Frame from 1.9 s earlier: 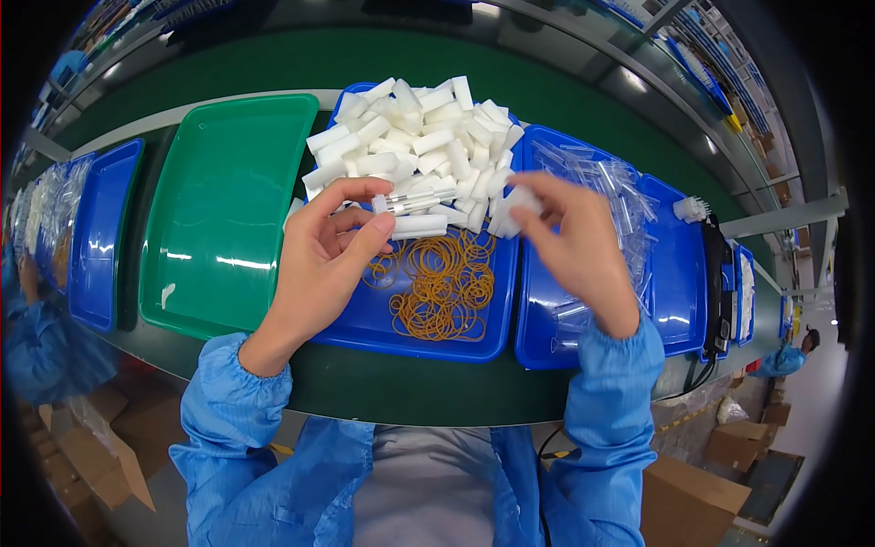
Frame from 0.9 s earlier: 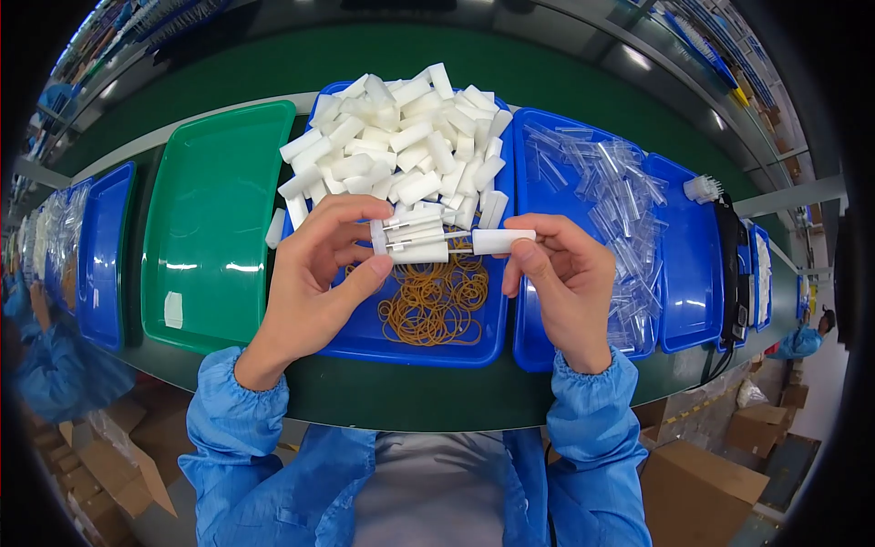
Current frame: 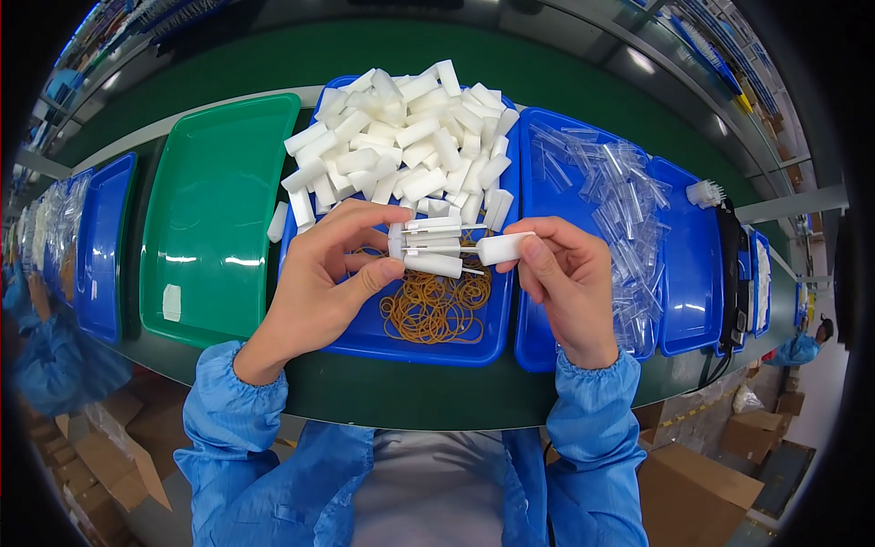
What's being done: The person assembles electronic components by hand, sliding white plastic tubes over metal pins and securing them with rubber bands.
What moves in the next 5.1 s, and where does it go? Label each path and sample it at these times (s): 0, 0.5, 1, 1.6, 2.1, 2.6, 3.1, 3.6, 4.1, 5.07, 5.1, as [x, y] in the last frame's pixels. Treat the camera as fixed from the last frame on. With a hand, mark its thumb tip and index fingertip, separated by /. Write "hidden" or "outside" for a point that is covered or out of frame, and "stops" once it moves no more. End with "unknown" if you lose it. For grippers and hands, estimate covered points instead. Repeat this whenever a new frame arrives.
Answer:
round component with metal pins: [424, 243] [428, 248] [428, 239] [402, 217] [412, 226] [423, 237] [426, 242] [437, 252] [426, 239] [405, 229] [405, 228]
white plastic tube: [506, 248] [492, 248] [457, 246] [416, 228] [422, 244] [433, 256] [435, 261] [445, 272] hidden hidden hidden
white plastic tube: [499, 209] [499, 209] [499, 209] [498, 204] [520, 228] [511, 238] [501, 245] [468, 257] [439, 245] hidden hidden
left hand: [404, 268]/[410, 215] [408, 276]/[403, 224] [409, 271]/[401, 226] [386, 238]/[386, 197] [392, 248]/[391, 206] [402, 264]/[399, 219] [407, 268]/[405, 221] [417, 277]/[414, 228] [416, 269]/[409, 222] [382, 232]/[393, 206] [384, 234]/[396, 208]
right hand: [524, 240]/[504, 231] [506, 247]/[495, 230] [484, 262]/[479, 232] [501, 215]/[518, 193] [531, 226]/[530, 210] [531, 231]/[519, 220] [517, 239]/[506, 228] [489, 255]/[483, 233] [471, 271]/[473, 232] [566, 212]/[558, 196] [558, 217]/[548, 203]

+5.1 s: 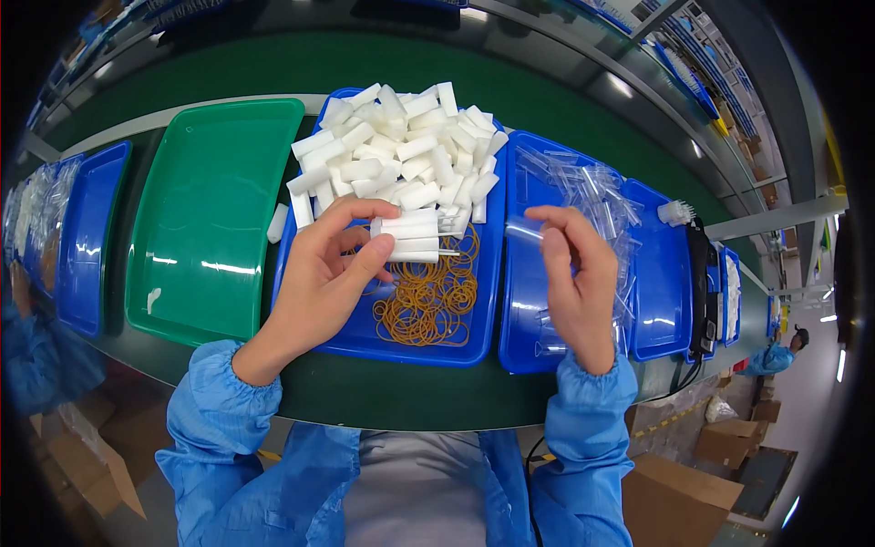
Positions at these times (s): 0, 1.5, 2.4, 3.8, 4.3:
round component with metal pins: [406, 235] [406, 248] [401, 258] [399, 261] [426, 269]
clear plastic tube: [528, 231] [478, 260] [464, 266] [454, 275] [434, 281]
left hand: [387, 239]/[398, 216] [406, 272]/[412, 234] [409, 278]/[411, 250] [398, 281]/[413, 250] [397, 258]/[417, 231]
right hand: [543, 230]/[534, 218] [480, 268]/[479, 241] [465, 283]/[468, 256] [455, 292]/[459, 256] [460, 306]/[468, 267]

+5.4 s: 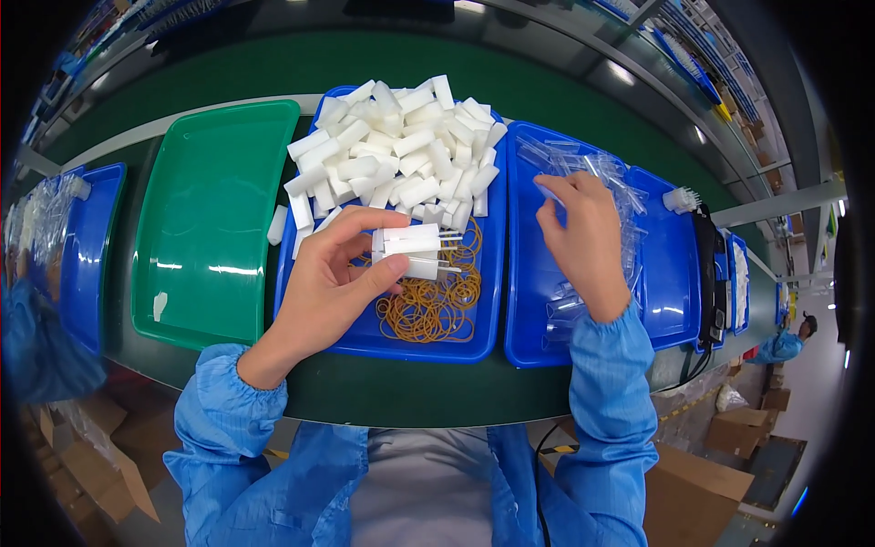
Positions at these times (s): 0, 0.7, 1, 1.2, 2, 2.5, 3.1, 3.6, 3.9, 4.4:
round component with metal pins: [409, 252] [412, 257] [409, 262] [409, 262] [411, 265] [416, 258] [431, 265] [412, 270] [410, 259] [399, 251]
clear plastic tube: [551, 193] [468, 268] [464, 279] [464, 275] [451, 276] [423, 267] [433, 274] hidden hidden hidden
clear plastic tube: hidden hidden hidden hidden hidden hidden hidden hidden [544, 189] [492, 254]
left hand: [406, 263]/[410, 223] [411, 281]/[420, 239] [408, 289]/[419, 254] [411, 288]/[421, 256] [411, 293]/[424, 263] [384, 245]/[402, 206] [392, 255]/[415, 240] [408, 266]/[415, 239] [409, 268]/[415, 235] [403, 267]/[409, 228]
right hand: [552, 204]/[546, 184] [485, 268]/[479, 255] [483, 277]/[476, 265] [480, 273]/[475, 262] [473, 271]/[466, 260] [471, 290]/[482, 252] [468, 284]/[479, 242] [561, 172]/[570, 164] [537, 192]/[548, 182] [496, 259]/[488, 243]

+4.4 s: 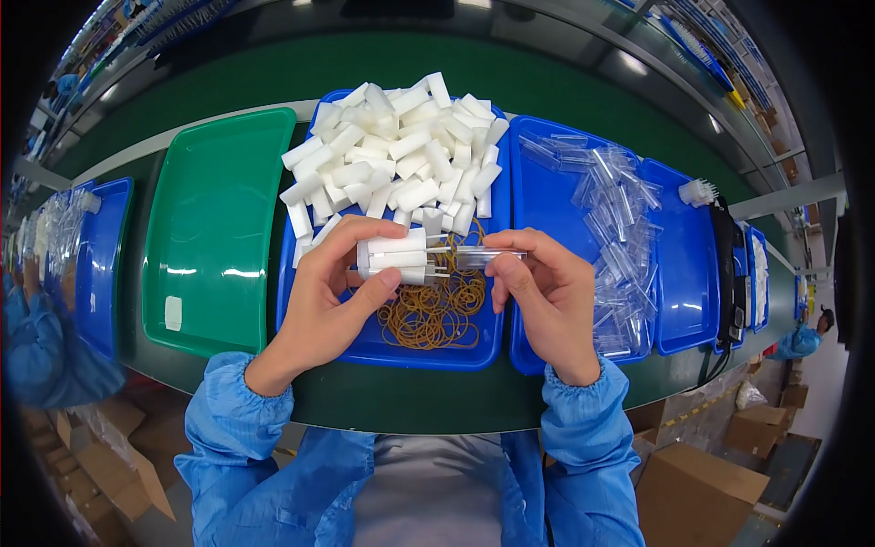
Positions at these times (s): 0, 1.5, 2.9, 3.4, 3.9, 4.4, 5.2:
round component with metal pins: [394, 257] [405, 270] [404, 264] [396, 263] [403, 270] [403, 277] [405, 278]
clear plastic tube: [489, 257] [448, 280] hidden hidden hidden hidden hidden
clear plastic tube: hidden hidden hidden [529, 197] [465, 267] [465, 287] [450, 286]
left hand: [398, 274]/[404, 233] [412, 297]/[421, 266] [393, 259]/[397, 236] [400, 273]/[407, 236] [414, 294]/[413, 251] [411, 302]/[419, 267] [410, 302]/[422, 271]
right hand: [493, 263]/[485, 246] [465, 279]/[457, 263] [545, 174]/[551, 160] [548, 206]/[547, 192] [490, 273]/[485, 258] [480, 292]/[479, 271] [472, 288]/[463, 267]

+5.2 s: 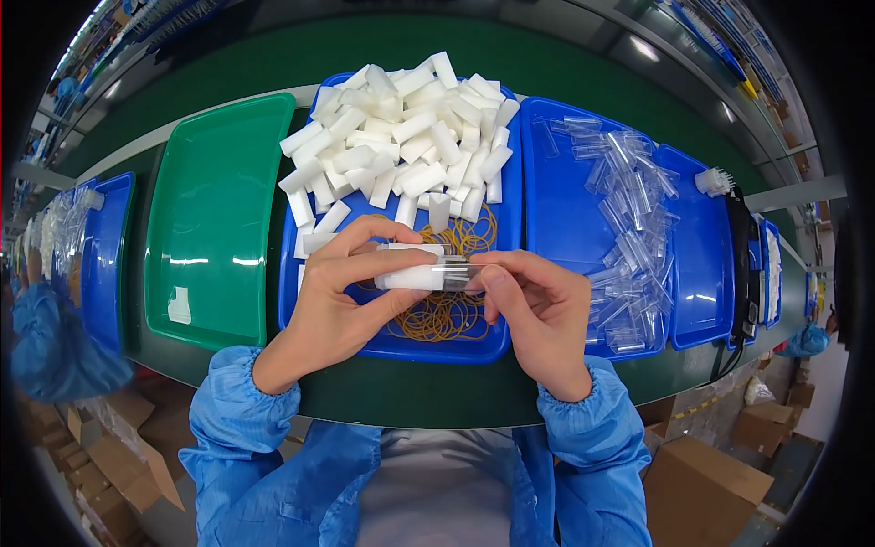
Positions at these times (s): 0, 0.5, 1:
round component with metal pins: [412, 268] [418, 261] [440, 275]
clear plastic tube: [459, 276] [427, 270] [439, 289]
left hand: [417, 293]/[429, 260] [377, 239]/[407, 205] [405, 270]/[442, 239]
right hand: [482, 279]/[473, 257] [486, 298]/[493, 257] [460, 317]/[466, 277]

